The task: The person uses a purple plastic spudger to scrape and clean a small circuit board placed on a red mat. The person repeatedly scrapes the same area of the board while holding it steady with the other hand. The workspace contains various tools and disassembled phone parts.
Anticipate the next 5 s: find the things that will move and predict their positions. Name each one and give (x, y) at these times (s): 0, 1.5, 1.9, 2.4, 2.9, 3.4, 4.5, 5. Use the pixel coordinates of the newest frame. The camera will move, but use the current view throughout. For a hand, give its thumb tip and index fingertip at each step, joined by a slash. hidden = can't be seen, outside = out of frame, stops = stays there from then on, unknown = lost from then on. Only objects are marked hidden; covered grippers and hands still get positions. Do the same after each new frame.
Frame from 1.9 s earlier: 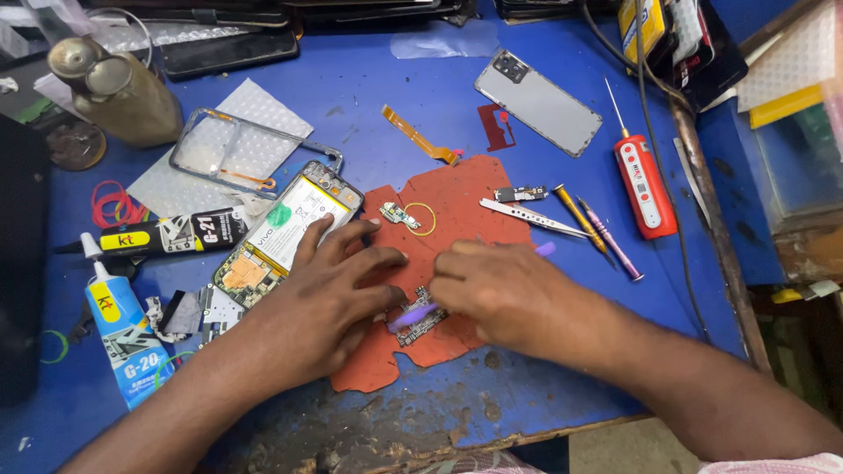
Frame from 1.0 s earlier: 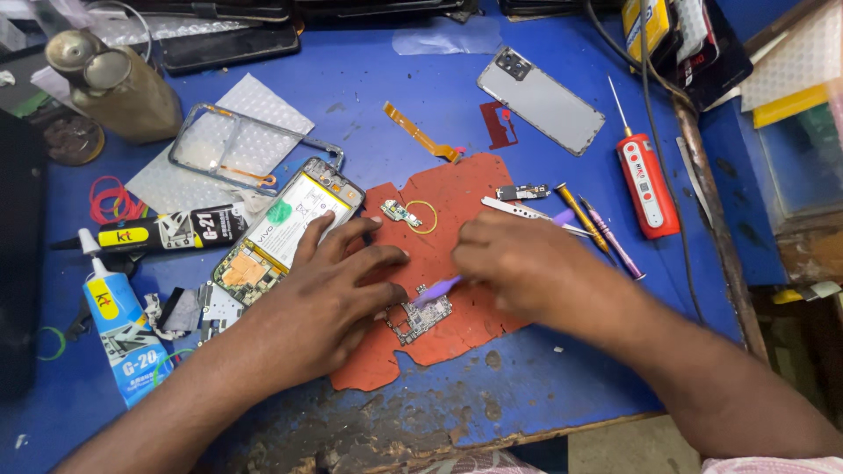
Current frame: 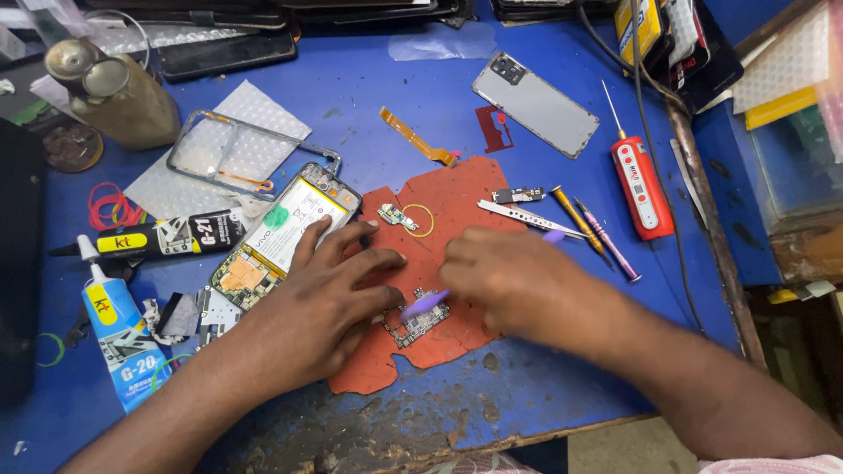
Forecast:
purple plastic brush: (444, 295) (455, 289) (459, 282) (436, 308) (452, 286) (441, 303) (461, 281) (439, 297)
right hand: (487, 315)/(467, 294) (478, 297)/(470, 281) (484, 283)/(468, 273) (481, 318)/(458, 302) (478, 299)/(470, 285) (486, 313)/(465, 297) (494, 284)/(478, 272) (487, 307)/(466, 293)

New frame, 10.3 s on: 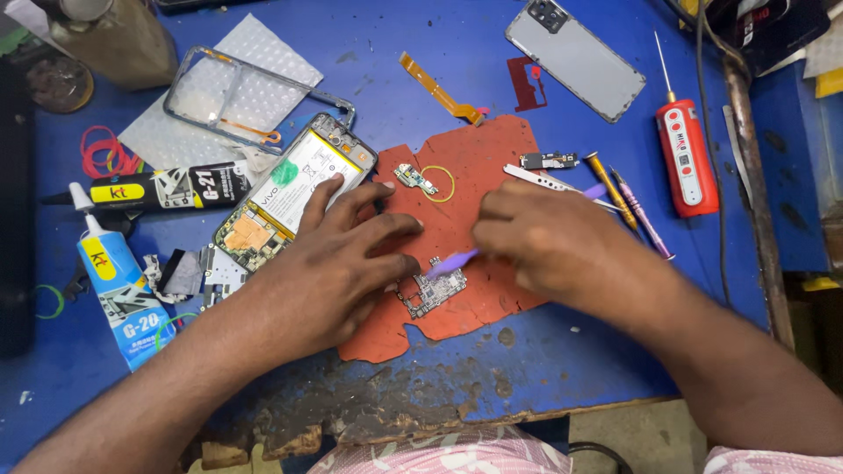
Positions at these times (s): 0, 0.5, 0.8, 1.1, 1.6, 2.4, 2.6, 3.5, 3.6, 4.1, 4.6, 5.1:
purple plastic brush: (472, 254) (446, 279) (453, 275) (464, 273) (467, 284) (485, 261) (450, 291) (448, 279) (472, 259) (454, 270) (471, 258) (439, 280)
right hand: (501, 259)/(491, 248) (500, 292)/(476, 277) (500, 287)/(482, 271) (508, 300)/(487, 271) (511, 297)/(486, 278) (517, 270)/(496, 252) (500, 293)/(477, 275) (502, 293)/(479, 276) (505, 271)/(485, 252) (502, 285)/(482, 268) (496, 267)/(490, 252) (491, 297)/(474, 274)

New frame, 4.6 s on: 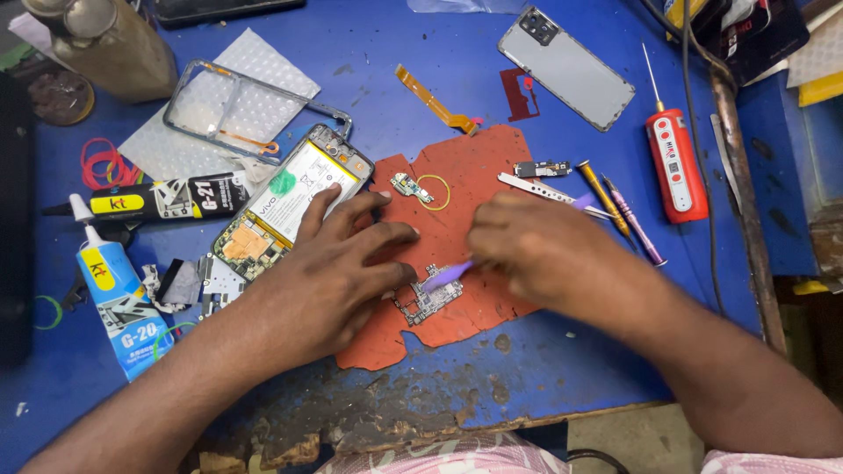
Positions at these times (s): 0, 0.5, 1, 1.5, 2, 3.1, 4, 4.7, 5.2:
purple plastic brush: (468, 266) (436, 288) (464, 266) (447, 279) (464, 272) (453, 272) (474, 259) (456, 268) (481, 261)
right hand: (492, 274)/(486, 259) (487, 304)/(470, 281) (498, 279)/(487, 264) (495, 294)/(478, 280) (498, 282)/(489, 268) (502, 294)/(481, 272) (517, 268)/(497, 252) (505, 282)/(481, 266) (518, 261)/(491, 248)

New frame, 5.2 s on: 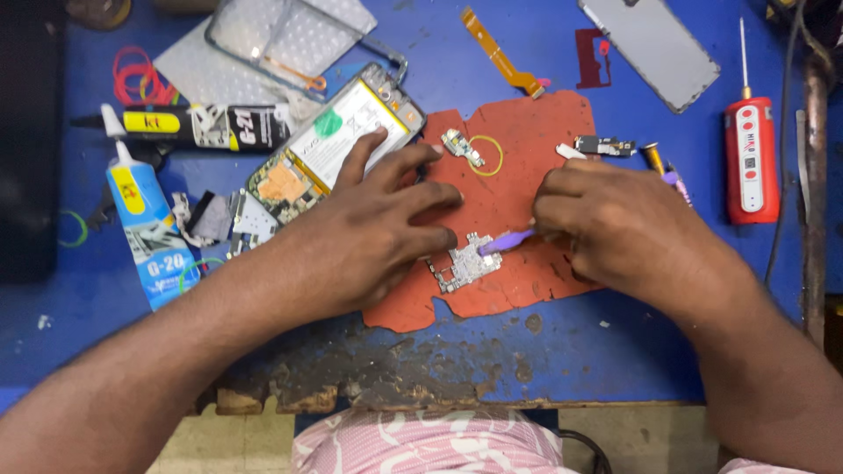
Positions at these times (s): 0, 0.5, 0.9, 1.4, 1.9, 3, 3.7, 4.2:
purple plastic brush: (527, 234) (498, 263) (535, 201) (517, 204) (550, 204) (573, 173) (514, 241) (557, 216)
left hand: (417, 260)/(439, 245) (420, 260)/(442, 244) (361, 147)/(391, 127) (336, 105)/(330, 64) (389, 172)/(361, 83) (415, 146)/(434, 91) (426, 265)/(446, 229) (411, 178)/(424, 154)
right hand: (565, 240)/(539, 222) (544, 277)/(527, 259) (582, 194)/(560, 189) (527, 213)/(529, 191) (571, 192)/(559, 123) (574, 179)/(560, 157) (538, 254)/(535, 232) (571, 224)/(570, 203)

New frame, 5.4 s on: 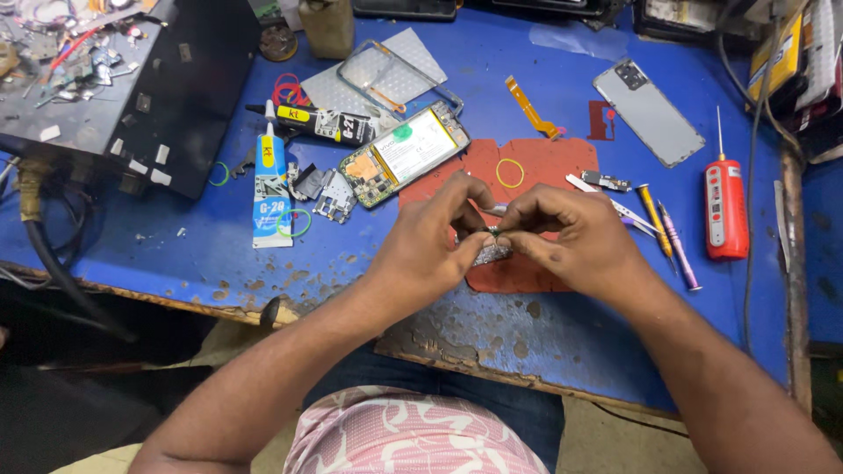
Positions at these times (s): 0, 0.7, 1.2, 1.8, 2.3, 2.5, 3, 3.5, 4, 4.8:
purple plastic brush: (580, 215) (580, 215) (580, 215) (580, 215) (580, 215) (580, 215) (580, 215) (580, 215) (580, 215) (551, 207)
small green circuit board: (495, 232) (513, 187) (549, 163) (497, 112) (325, 215) (271, 181) (168, 226) (84, 277) hidden hidden
clear plastic packet with label: hidden hidden outside (295, 194) (144, 281) (83, 266) (40, 306) (24, 324) hidden hidden
right hand: (514, 240)/(514, 226) (541, 193)/(534, 175) (570, 170)/(567, 153) (505, 132)/(511, 109) (315, 243)/(331, 273) (263, 237)/(272, 209) (161, 261)/(165, 236) (64, 309)/(97, 277) (131, 300)/(151, 275) (545, 220)/(539, 200)

